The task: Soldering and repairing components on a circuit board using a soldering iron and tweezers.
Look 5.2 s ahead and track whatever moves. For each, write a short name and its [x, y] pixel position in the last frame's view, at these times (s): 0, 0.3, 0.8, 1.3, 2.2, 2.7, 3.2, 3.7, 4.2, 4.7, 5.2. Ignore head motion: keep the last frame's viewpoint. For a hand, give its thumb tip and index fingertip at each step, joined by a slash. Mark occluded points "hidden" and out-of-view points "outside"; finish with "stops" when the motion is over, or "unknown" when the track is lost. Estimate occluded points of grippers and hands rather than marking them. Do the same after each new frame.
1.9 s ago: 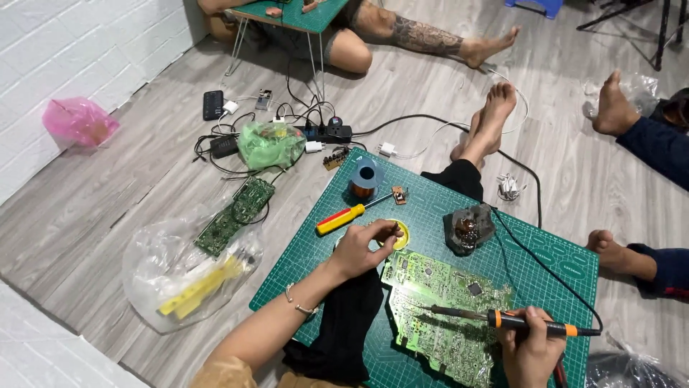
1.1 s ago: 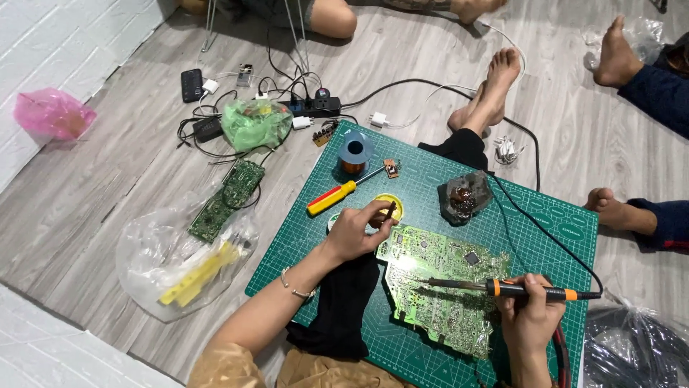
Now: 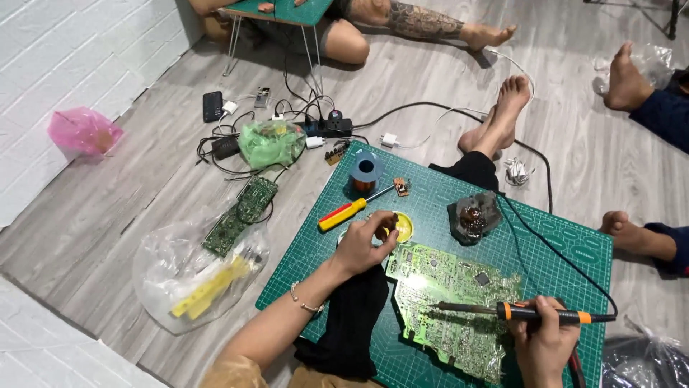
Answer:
black and orange soldering iron: [514, 311] [516, 310] [514, 308] [516, 310] [513, 304] [512, 303] [512, 306] [516, 309] [591, 318] [572, 310] [554, 310]
metal tweezers: [393, 223] [394, 225] [391, 224] [391, 222] [388, 222] [394, 231] [398, 234] [398, 246] [397, 238] [405, 249] [415, 266]
left hand: [396, 235]/[395, 217] [399, 236]/[397, 222] [395, 235]/[393, 222] [394, 230]/[393, 221] [391, 232]/[390, 222] [396, 241]/[398, 231] [402, 250]/[401, 239] [400, 250]/[399, 240] [401, 243]/[397, 235] [404, 247]/[407, 236] [418, 268]/[415, 263]
right hand: [541, 301]/[529, 308] [544, 296]/[533, 305] [541, 296]/[529, 305] [545, 299]/[538, 306] [541, 291]/[530, 301] [541, 290]/[528, 299] [544, 296]/[530, 303] [546, 299]/[534, 305] [624, 317]/[605, 321] [596, 304]/[569, 305] [578, 300]/[562, 303]

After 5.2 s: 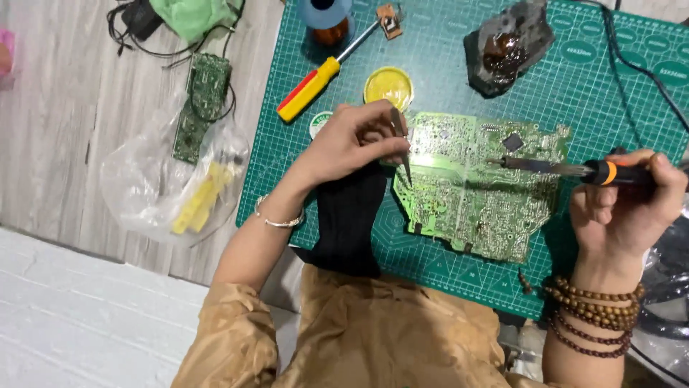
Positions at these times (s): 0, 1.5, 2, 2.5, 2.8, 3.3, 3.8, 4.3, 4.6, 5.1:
black and orange soldering iron: [614, 174] [583, 174] [581, 177] [580, 181] [577, 178] [576, 175] [570, 177] [560, 178] [559, 179] [526, 190]
metal tweezers: [402, 145] [407, 146] [408, 148] [402, 147] [402, 150] [409, 166] [412, 185] [409, 178] [407, 179] [402, 182]
left hand: [406, 147]/[402, 140] [413, 151]/[412, 139] [415, 155]/[414, 145] [409, 155]/[406, 143] [408, 158]/[408, 142] [413, 176]/[412, 166] [412, 185]/[416, 175] [409, 185]/[411, 174] stops
right hand: [661, 155]/[632, 166] [630, 156]/[590, 163] [626, 159]/[591, 170] [624, 173]/[590, 170] [625, 165]/[587, 169] [622, 156]/[586, 164] [615, 161]/[579, 169] [605, 162]/[568, 169] [602, 163]/[567, 172] [573, 169]/[539, 182]

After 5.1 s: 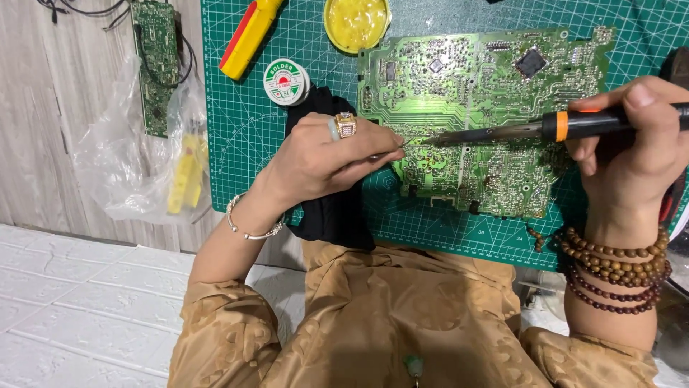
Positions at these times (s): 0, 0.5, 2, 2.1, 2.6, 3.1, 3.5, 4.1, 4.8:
black and orange soldering iron: [568, 125] [557, 129] [557, 128] [558, 129] [559, 129] [555, 131] [556, 132] [559, 133] [566, 126]
right hand: [643, 87]/[588, 111] [622, 95]/[583, 120] [620, 97]/[584, 117] [620, 94]/[581, 115] [622, 96]/[583, 115] [609, 105]/[582, 115] [607, 110]/[578, 115] [612, 112]/[582, 116] [623, 104]/[593, 112]

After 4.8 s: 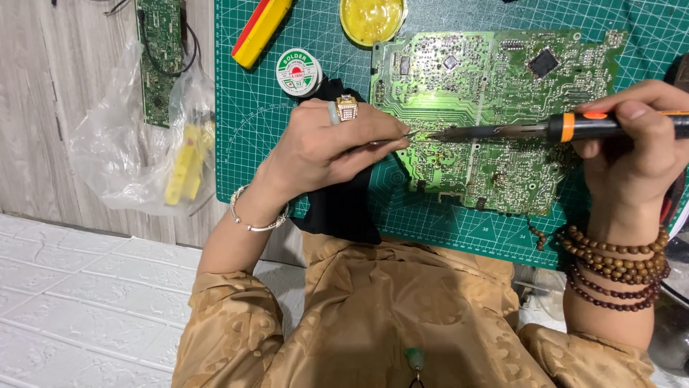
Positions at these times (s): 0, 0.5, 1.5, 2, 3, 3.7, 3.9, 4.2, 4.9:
black and orange soldering iron: [574, 127] [622, 106] outside [676, 46] [643, 68] outside outside outside [676, 80]
metal tweezers: [392, 139] [394, 126] [414, 122] [456, 122] [479, 145] [387, 108] [351, 103] [376, 111] [388, 105]
left hand: [398, 147]/[400, 135] [396, 137]/[398, 125] [451, 116]/[435, 105] [443, 139]/[426, 136] [456, 166]/[432, 164] [367, 115]/[336, 108] [363, 108]/[360, 93] [380, 122]/[380, 103] [388, 111]/[394, 100]
right hand: [632, 107]/[601, 114] outside/[651, 103] outside [631, 90]/[661, 53] [587, 106]/[590, 97] outside/[684, 63] outside outside outside

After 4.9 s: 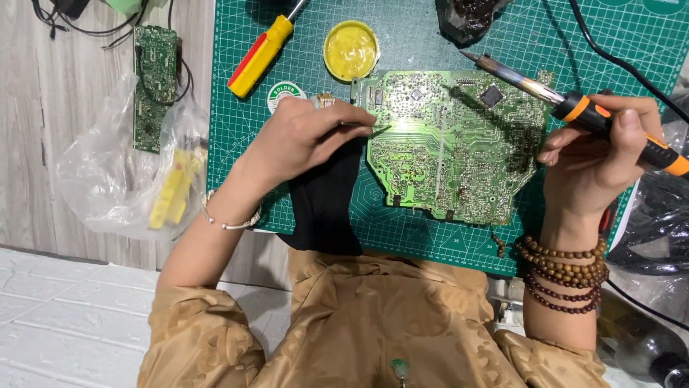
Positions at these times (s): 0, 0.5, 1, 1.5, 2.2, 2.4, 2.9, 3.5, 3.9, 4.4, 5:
black and orange soldering iron: [581, 112] [552, 109] [499, 128] [484, 144] [537, 125] [556, 135] [586, 142] [568, 145] [560, 143] [554, 121] [494, 163]
metal tweezers: [364, 126] [370, 113] [412, 130] [417, 125] [366, 134] [358, 137] [370, 176] [383, 190] [377, 188] [377, 190] [416, 147]
left hand: [363, 131]/[369, 122] [372, 118]/[377, 113] [412, 128]/[415, 122] [418, 128]/[420, 122] [367, 139]/[368, 129] [361, 145]/[362, 134] [383, 187]/[387, 175] [388, 195]/[389, 181] [387, 190]/[388, 178] [386, 195]/[385, 186] [409, 128]/[409, 128]
right hand: [632, 113]/[601, 105] [585, 127]/[560, 100] [467, 165]/[469, 152] [454, 185]/[460, 169] [541, 159]/[529, 128] [609, 187]/[603, 106] [643, 168]/[597, 154] [628, 159]/[597, 117] [628, 156]/[584, 122] [565, 177]/[559, 129] [465, 195]/[469, 193]

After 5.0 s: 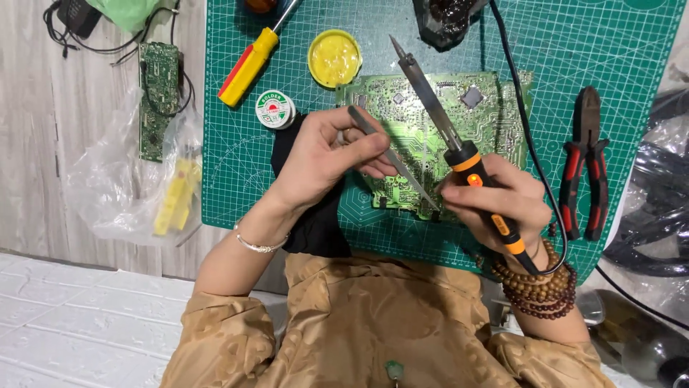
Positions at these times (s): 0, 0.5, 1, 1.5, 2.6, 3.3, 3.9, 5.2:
black and orange soldering iron: [468, 168] [460, 176] [466, 164] [473, 155] [487, 170] [492, 169] [492, 167] [477, 154]
metal tweezers: [392, 156] [401, 159] [375, 163] [416, 196] [427, 187] [432, 198] [439, 207] [400, 202]
left hand: [383, 139]/[386, 139] [391, 140]/[397, 140] [368, 161]/[367, 150] [428, 187]/[434, 177] [448, 195]/[460, 188] [452, 206]/[462, 202] [455, 209]/[466, 202] [407, 198]/[414, 193]
right hand: [444, 200]/[446, 197] [443, 205]/[443, 207] [453, 191]/[444, 192] [453, 176]/[446, 174] [467, 192]/[459, 188] [473, 193]/[465, 196] [473, 188]/[467, 188] [455, 170]/[449, 171]

